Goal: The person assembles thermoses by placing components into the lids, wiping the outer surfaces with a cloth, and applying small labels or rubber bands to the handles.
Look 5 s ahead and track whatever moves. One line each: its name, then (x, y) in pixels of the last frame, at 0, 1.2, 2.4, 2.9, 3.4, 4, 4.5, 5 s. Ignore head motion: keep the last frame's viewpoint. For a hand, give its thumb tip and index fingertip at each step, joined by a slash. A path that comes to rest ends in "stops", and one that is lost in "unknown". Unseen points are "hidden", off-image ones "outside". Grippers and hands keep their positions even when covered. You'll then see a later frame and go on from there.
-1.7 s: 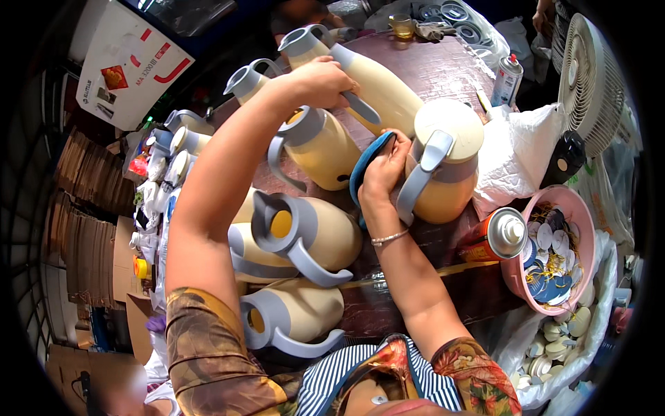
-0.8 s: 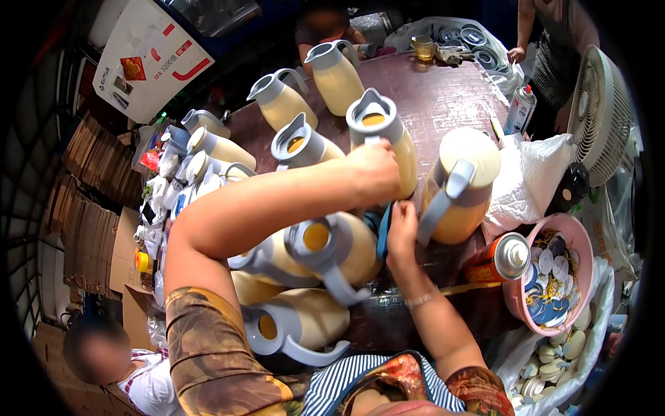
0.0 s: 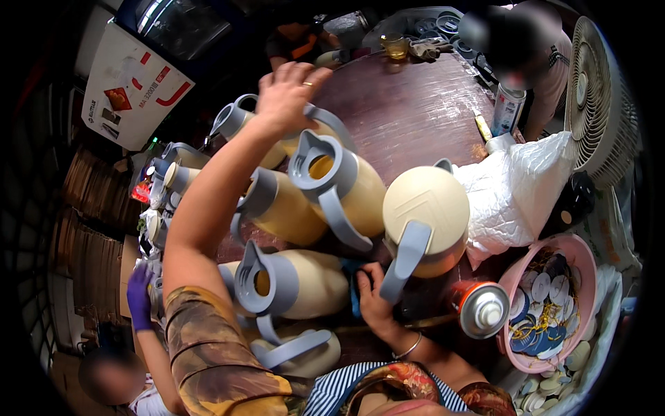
cream thermos with grey handle: (317, 127) outside (383, 151) stops
cream thermos with grey handle: (245, 130) (245, 130) (245, 130) (252, 149) (139, 230) hidden outside (347, 414)
blue wiping cloth: (355, 286) (281, 415) (362, 320) (358, 325) (356, 356) outside outside (460, 335)
left hand: (309, 112)/(317, 78) (155, 368)/(142, 396) (400, 130)/(425, 117) (251, 132)/(226, 112) (128, 198)/(118, 193) outside outside (349, 398)/(369, 404)
right hand: (358, 274)/(360, 274) (298, 374)/(263, 370) (384, 282)/(386, 295) (380, 293)/(388, 308) (370, 327)/(378, 327) outside outside/(412, 414) (469, 338)/(483, 322)

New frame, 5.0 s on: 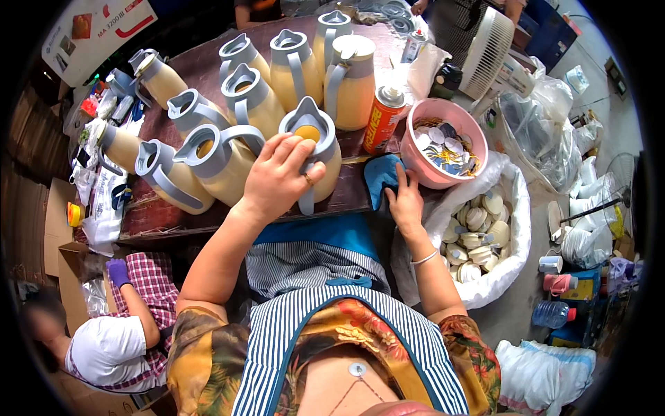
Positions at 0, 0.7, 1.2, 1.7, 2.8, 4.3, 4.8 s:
cream thermos with grey handle: (312, 156) (301, 156) (306, 161) (301, 163) (289, 157) (280, 249) (281, 268)
blue wiping cloth: (380, 179) (390, 166) stops
round tag with gold band: hidden hidden (456, 137) (377, 237) (325, 150) hidden hidden
cream thermos lid: hidden hidden hidden hidden hidden (320, 229) (313, 259)
left hand: (306, 171)/(326, 161) (310, 213)/(313, 205) (313, 220)/(307, 202) (350, 247)/(357, 238) (262, 173)/(250, 152) (312, 258)/(302, 242) (304, 267)/(296, 253)
right hand: (389, 187)/(397, 170) (434, 176)/(435, 163) (458, 137)/(462, 132) (387, 238)/(394, 235) (273, 169)/(297, 150) (331, 242)/(319, 201) (323, 239)/(312, 209)

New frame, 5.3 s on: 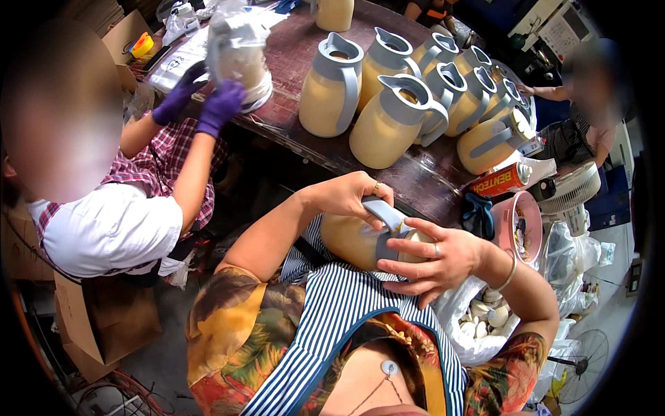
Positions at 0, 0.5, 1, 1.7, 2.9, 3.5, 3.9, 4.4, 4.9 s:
cream thermos with grey handle: (362, 235) (337, 208) (254, 76) (248, 68) stops
cream thermos with grey handle: (330, 87) (330, 87) (325, 93) (463, 165) (475, 171) (475, 171) (475, 171) (475, 171) (487, 182)
round tag with gold band: hidden hidden hidden (529, 235) (456, 245) (453, 194) (428, 207) (442, 216) (488, 171)
cream thermos lid: (414, 253) (360, 180) (234, 42) (227, 27) stops
left hand: (376, 233)/(383, 216) (335, 205)/(322, 192) (242, 66)/(223, 71) (445, 202)/(444, 192) (457, 248)/(456, 235) (427, 166)/(425, 165) (421, 195)/(419, 195) (419, 192)/(420, 189) (470, 169)/(481, 173)
right hand: (418, 310)/(392, 285) (345, 199)/(344, 167) (323, 122)/(338, 116) (524, 231)/(525, 230) (459, 253)/(467, 246) (462, 203)/(460, 203) (429, 215)/(440, 199) (451, 217)/(453, 217) (477, 183)/(490, 164)

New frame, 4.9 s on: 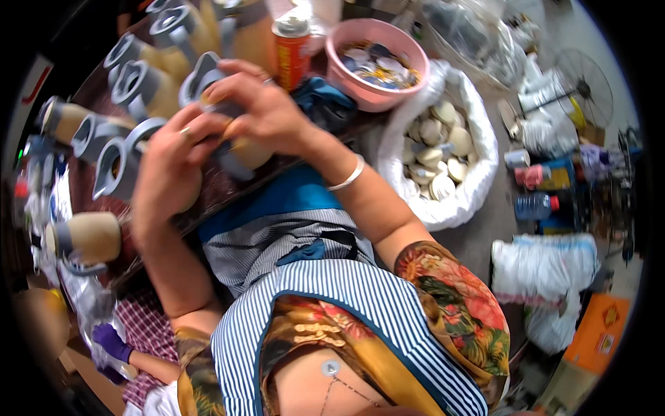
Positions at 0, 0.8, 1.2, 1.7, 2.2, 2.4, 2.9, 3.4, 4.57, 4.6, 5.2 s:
cream thermos with grey handle: (229, 120) (231, 136) (244, 235) (230, 252) (231, 289) (230, 275) (110, 242) (93, 208) stops
cream thermos with grey handle: (135, 172) (135, 172) (135, 172) (135, 172) (135, 172) (135, 172) (159, 162) (161, 187) (216, 120) stops
round tag with gold band: hidden hidden hidden hidden hidden hidden hidden hidden (400, 37) (397, 38) (266, 160)
cream thermos lid: hidden (449, 147) (278, 207) (255, 235) (221, 321) (225, 293) (72, 229) (56, 207) stops
left hand: (203, 135)/(215, 121) (212, 153)/(192, 152) (253, 234)/(228, 216) (260, 251)/(240, 241) (234, 282)/(227, 259) (227, 270)/(218, 250) (93, 269)/(89, 272) (202, 220)/(170, 214) (255, 219)/(249, 208) (269, 213)/(257, 193) (207, 178)/(208, 175)
right hand: (217, 140)/(216, 96) (440, 147)/(458, 146) (286, 183)/(247, 158) (275, 259)/(249, 186) (308, 330)/(256, 311) (289, 298)/(265, 304) (183, 129)/(181, 107) (263, 162)/(256, 143) (405, 33)/(401, 32) (401, 33)/(397, 33) (277, 155)/(277, 155)

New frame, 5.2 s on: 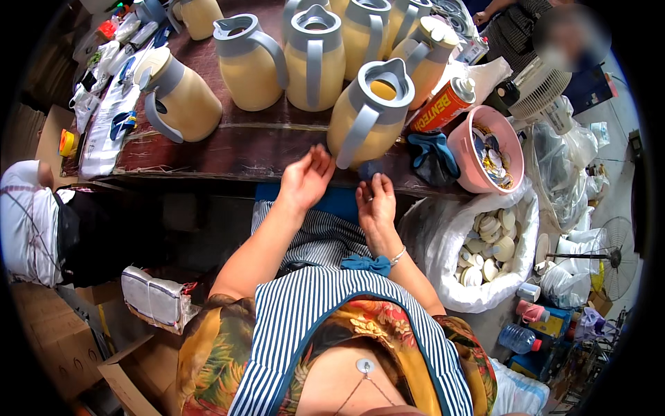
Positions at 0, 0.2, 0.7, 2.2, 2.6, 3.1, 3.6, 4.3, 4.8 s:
cream thermos with grey handle: (370, 114) (370, 114) (386, 119) (332, 201) (316, 240) (291, 246) (207, 118) (189, 84) (189, 84)
cream thermos with grey handle: (315, 61) (315, 61) (315, 61) (315, 61) (315, 61) (315, 61) (319, 60) (362, 131) (386, 132)
round tag with gold band: (369, 171) (413, 123) (399, 110) (336, 176) hidden hidden hidden hidden hidden
cream thermos lid: hidden hidden hidden (396, 205) (383, 233) (330, 248) (188, 79) (161, 53) (161, 53)
left hand: (309, 150)/(314, 148) (356, 104)/(365, 85) (357, 86)/(358, 76) (332, 212)/(318, 199) (348, 205)/(327, 183) (315, 205)/(305, 193) (186, 131)/(184, 146) (349, 181)/(320, 142) (366, 166)/(350, 160)
right hand: (379, 172)/(377, 172) (415, 130)/(417, 124) (367, 106)/(390, 102) (394, 259)/(390, 167) (386, 235)/(383, 158) (366, 268)/(342, 263) (269, 44)/(296, 29) (432, 188)/(424, 166) (481, 137)/(484, 140)

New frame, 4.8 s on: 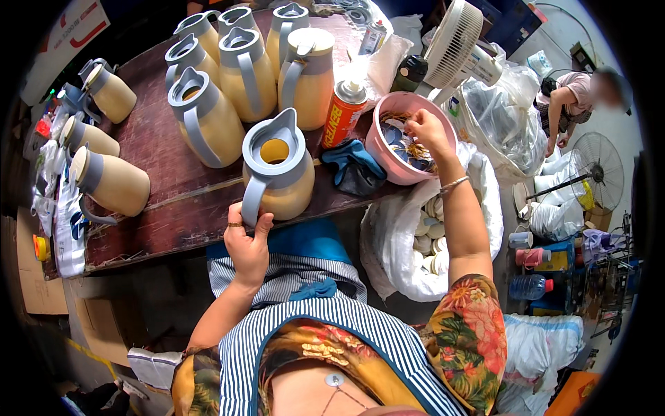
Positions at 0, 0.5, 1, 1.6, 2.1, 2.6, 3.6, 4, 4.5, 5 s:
cream thermos with grey handle: (279, 172) (265, 168) (265, 168) (265, 168) (265, 168) (273, 165) (245, 196) (250, 242) (230, 300) (211, 298)
round tag with gold band: (409, 129) (422, 120) (335, 201) (290, 182) (275, 154) (288, 155) (232, 194) (259, 229) (254, 277) (224, 269)
cream thermos lid: hidden hidden hidden hidden hidden hidden (454, 186) (303, 205) (280, 297) (260, 270)
left hand: (271, 212)/(257, 209) (273, 247)/(242, 226) (296, 223)/(305, 223) (230, 174)/(228, 160) (259, 163)/(256, 136) (242, 153)/(228, 139) (234, 217)/(213, 199) (256, 256)/(237, 229) (236, 292)/(237, 253) (218, 286)/(208, 263)
right hand: (401, 123)/(406, 124) (425, 118)/(431, 119) (345, 195)/(353, 191) (300, 186)/(307, 182) (281, 147)/(289, 135) (262, 156)/(275, 144) (452, 197)/(470, 183) (336, 260)/(336, 206) (293, 308)/(265, 329) (296, 304)/(259, 312)

